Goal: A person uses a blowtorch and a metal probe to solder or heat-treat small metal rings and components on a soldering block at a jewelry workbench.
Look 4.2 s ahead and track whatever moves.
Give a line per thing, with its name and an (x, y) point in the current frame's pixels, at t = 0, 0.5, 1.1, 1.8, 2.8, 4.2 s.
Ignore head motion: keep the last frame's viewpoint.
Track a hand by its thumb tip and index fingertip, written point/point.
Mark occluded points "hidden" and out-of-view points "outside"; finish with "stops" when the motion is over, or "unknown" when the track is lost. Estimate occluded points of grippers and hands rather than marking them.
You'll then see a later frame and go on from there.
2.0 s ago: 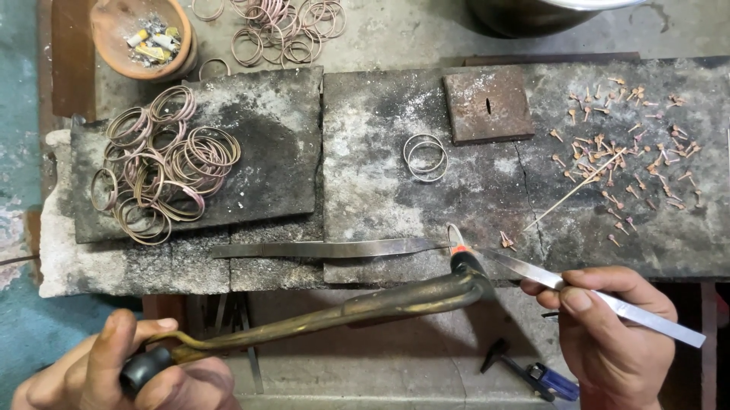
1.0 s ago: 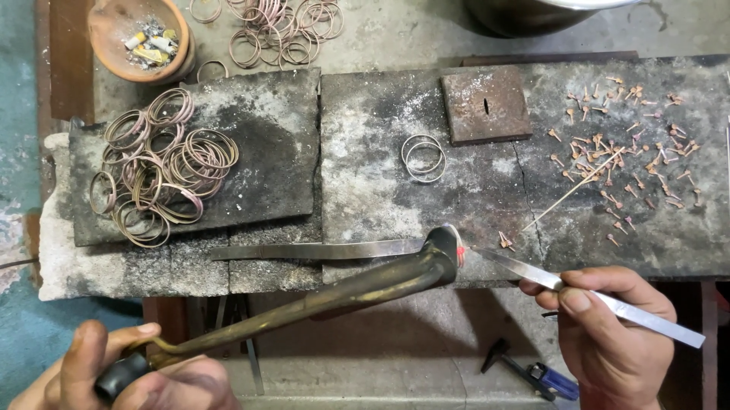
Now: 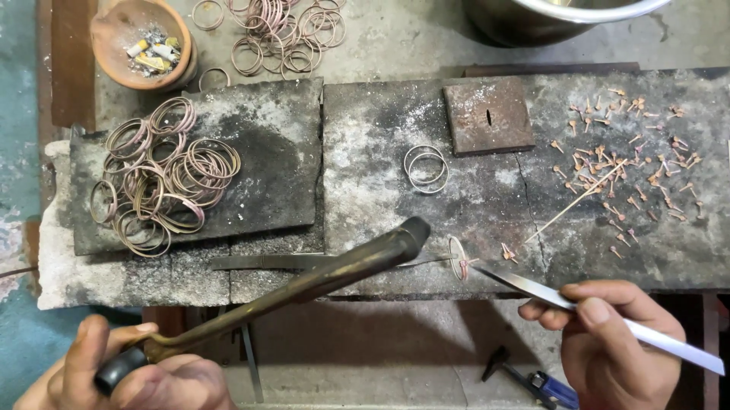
brass blowtorch: (274, 300) (256, 260) (404, 160) (440, 169) (439, 163) (442, 180)
steel tweezers: (599, 318) (579, 318) (558, 319) (523, 369) (566, 310) (646, 344)
left hand: (125, 381)/(93, 322) (142, 335)/(101, 293) (323, 266)/(311, 252) (353, 274)/(342, 244) (353, 274)/(340, 245) (376, 289)/(341, 247)
right hand: (590, 308)/(575, 292) (555, 317)/(563, 291) (516, 305)/(535, 284) (499, 336)/(513, 330) (535, 291)/(530, 285) (609, 318)/(612, 297)

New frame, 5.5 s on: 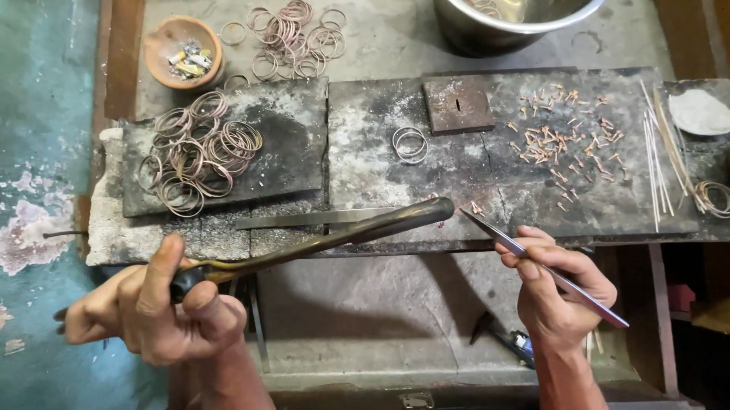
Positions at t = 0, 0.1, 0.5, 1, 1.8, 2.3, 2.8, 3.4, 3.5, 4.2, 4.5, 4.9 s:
brass blowtorch: (314, 245) (312, 247) (315, 254) (310, 255) (316, 251) (316, 251) (303, 237) (285, 217) stops
steel tweezers: (543, 266) (541, 269) (535, 270) (534, 269) (532, 270) (532, 270) (554, 272) (573, 284) (573, 287) (570, 281) (545, 282) (540, 264)
left hand: (200, 295)/(177, 242) (201, 297)/(177, 242) (193, 300)/(172, 244) (189, 300)/(164, 242) (195, 295)/(174, 240) (195, 294)/(175, 239) (193, 290)/(158, 237) (183, 276)/(143, 226) stops
right hand: (524, 265)/(532, 257) (520, 266)/(530, 256) (515, 267)/(528, 259) (515, 269)/(529, 261) (512, 272)/(526, 262) (510, 272)/(524, 262) (538, 266)/(549, 254) (544, 269)/(558, 255) (542, 273)/(554, 258) (537, 261)/(544, 253) (513, 268)/(520, 256) (501, 252)/(507, 243)

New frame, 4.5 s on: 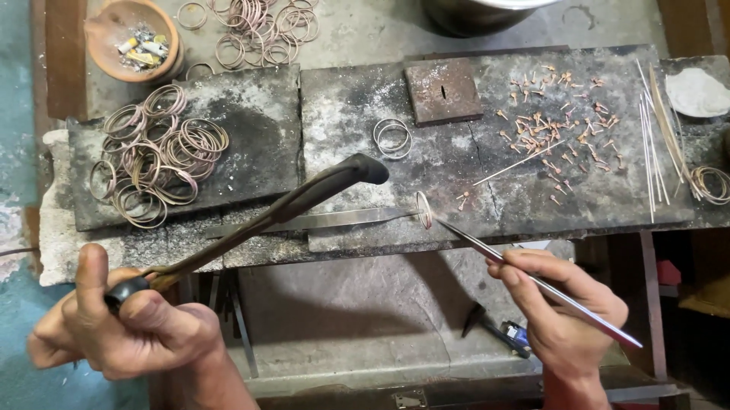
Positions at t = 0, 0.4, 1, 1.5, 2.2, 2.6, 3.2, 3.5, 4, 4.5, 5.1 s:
brass blowtorch: (253, 228) (253, 229) (258, 232) (255, 233) (257, 232) (256, 231) (255, 231) (256, 230) (258, 232) (275, 256) (304, 271)
steel tweezers: (538, 282) (533, 263) (527, 275) (542, 264) (542, 248) (538, 261) (545, 254) (548, 263) (497, 285) (529, 282) (527, 266)
left hand: (134, 306)/(92, 249) (132, 306)/(93, 249) (132, 311)/(92, 253) (127, 311)/(92, 253) (133, 314)/(95, 253) (126, 312)/(92, 252) (128, 312)/(93, 251) (127, 309)/(93, 250) (132, 311)/(98, 251) (142, 329)/(105, 266) (166, 336)/(132, 273)
right hand: (504, 268)/(511, 255) (491, 252)/(498, 241) (490, 263)/(496, 251) (509, 259)/(513, 241) (503, 243)/(504, 229) (512, 255)/(514, 240) (497, 246)/(499, 233) (523, 269)/(526, 248) (479, 281)/(482, 265) (504, 265)/(507, 254) (510, 266)/(516, 250)

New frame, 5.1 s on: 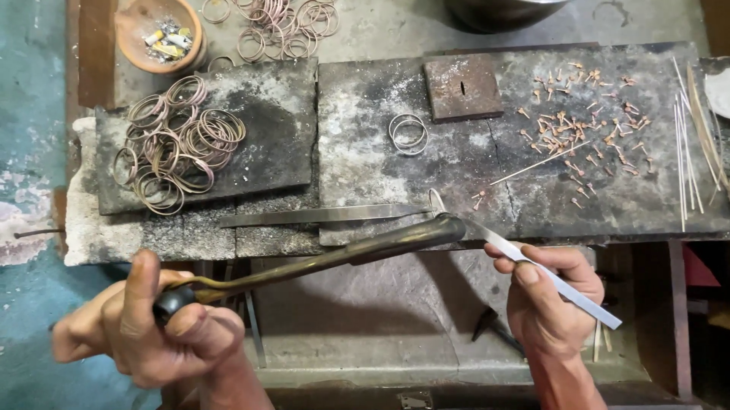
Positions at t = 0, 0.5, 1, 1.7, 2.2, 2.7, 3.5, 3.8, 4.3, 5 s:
steel tweezers: (543, 272) (543, 265) (544, 257) (538, 257) stops
left hand: (177, 319)/(148, 256) (176, 324)/(144, 257) (172, 323)/(136, 259) (176, 315)/(145, 252) (173, 312)/(141, 254) (174, 316)/(140, 256) (172, 318)/(135, 259) stops
right hand: (526, 271)/(532, 255) (527, 263)/(533, 246) (532, 259)/(536, 240) (527, 260)/(531, 241) stops

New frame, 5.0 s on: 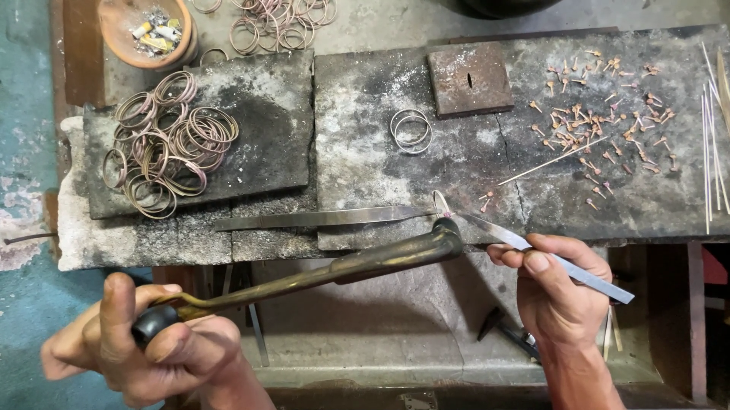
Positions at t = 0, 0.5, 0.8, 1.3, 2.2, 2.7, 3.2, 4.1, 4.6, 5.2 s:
brass blowtorch: (302, 279) (303, 280) (296, 283) (301, 287) (304, 289) (304, 289) (281, 274) (289, 251) (308, 270) (312, 279)
steel tweezers: (546, 255) (546, 256) (546, 255) (547, 254) (547, 256) (547, 255) (547, 255) (541, 282) (560, 263) (555, 261)
left hand: (159, 338)/(118, 275) (158, 341)/(116, 279) (152, 346)/(114, 287) (157, 349)/(115, 285) (159, 348)/(117, 289) (158, 352)/(116, 289) (148, 350)/(161, 308) (162, 319)/(130, 257) (145, 347)/(100, 274) (170, 351)/(146, 301)
right hand: (533, 260)/(536, 240) (533, 260)/(537, 240) (534, 260)/(537, 240) (533, 260)/(537, 240) (533, 261)/(537, 240) (533, 260)/(536, 240) (534, 261)/(537, 240) (524, 273)/(524, 258) (547, 264)/(546, 241) (540, 266)/(542, 241)

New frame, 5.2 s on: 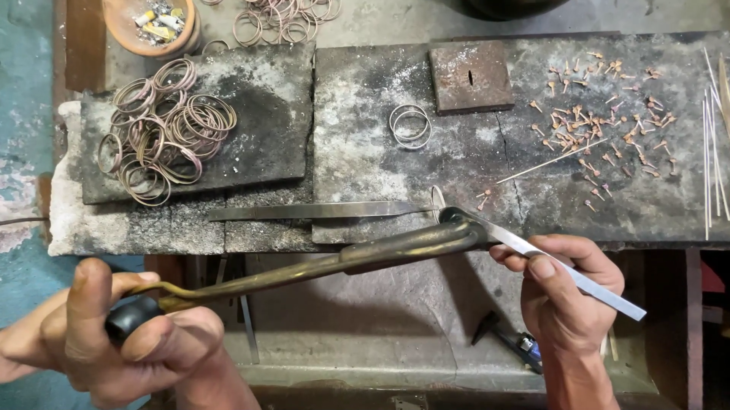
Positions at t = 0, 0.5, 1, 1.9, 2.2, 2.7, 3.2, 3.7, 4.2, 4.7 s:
left hand: (156, 336)/(134, 282) (160, 337)/(150, 308) (164, 337)/(146, 285) (152, 335)/(118, 260) (146, 334)/(105, 257) (165, 337)/(133, 264) (156, 333)/(113, 259) (165, 336)/(136, 268) (159, 331)/(128, 265) (160, 325)/(119, 255)

